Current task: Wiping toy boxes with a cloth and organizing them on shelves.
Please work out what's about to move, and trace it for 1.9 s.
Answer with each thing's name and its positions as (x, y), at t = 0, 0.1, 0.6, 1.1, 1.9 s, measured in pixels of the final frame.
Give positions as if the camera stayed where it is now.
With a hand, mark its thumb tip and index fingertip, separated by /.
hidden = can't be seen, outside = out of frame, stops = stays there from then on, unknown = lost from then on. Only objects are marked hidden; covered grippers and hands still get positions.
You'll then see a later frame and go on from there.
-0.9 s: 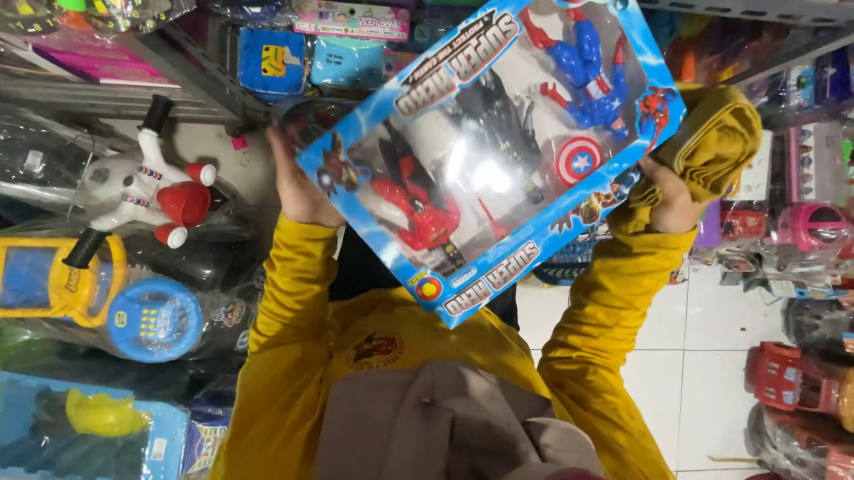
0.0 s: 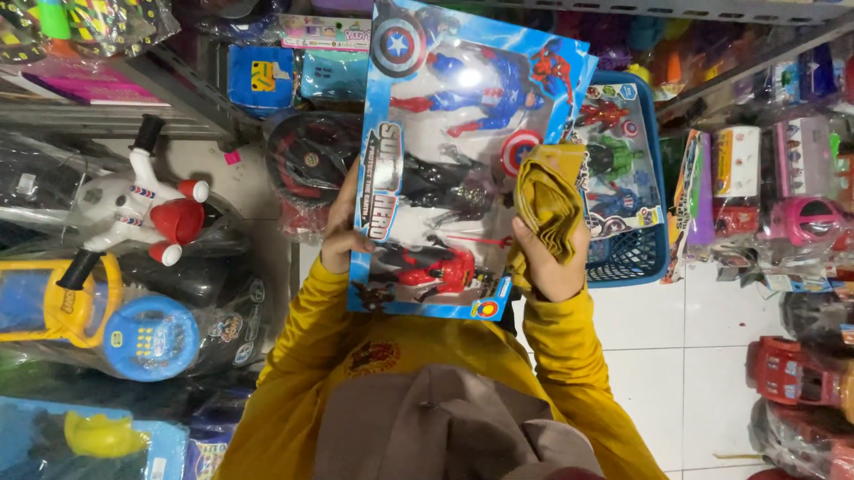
blue Super Hero action figure box: (462, 165) (469, 178) (479, 192) (454, 170) (470, 172)
mustard yellow cloth: (550, 200) (587, 192) (628, 163) (553, 211) (584, 211)
left hand: (366, 250)/(374, 154) (364, 256)/(377, 160) (377, 269)/(385, 168) (355, 256)/(365, 159) (364, 260)/(366, 157)
right hand: (525, 220)/(554, 180) (541, 210)/(570, 172) (569, 187)/(599, 154) (521, 231)/(553, 188) (535, 233)/(566, 200)

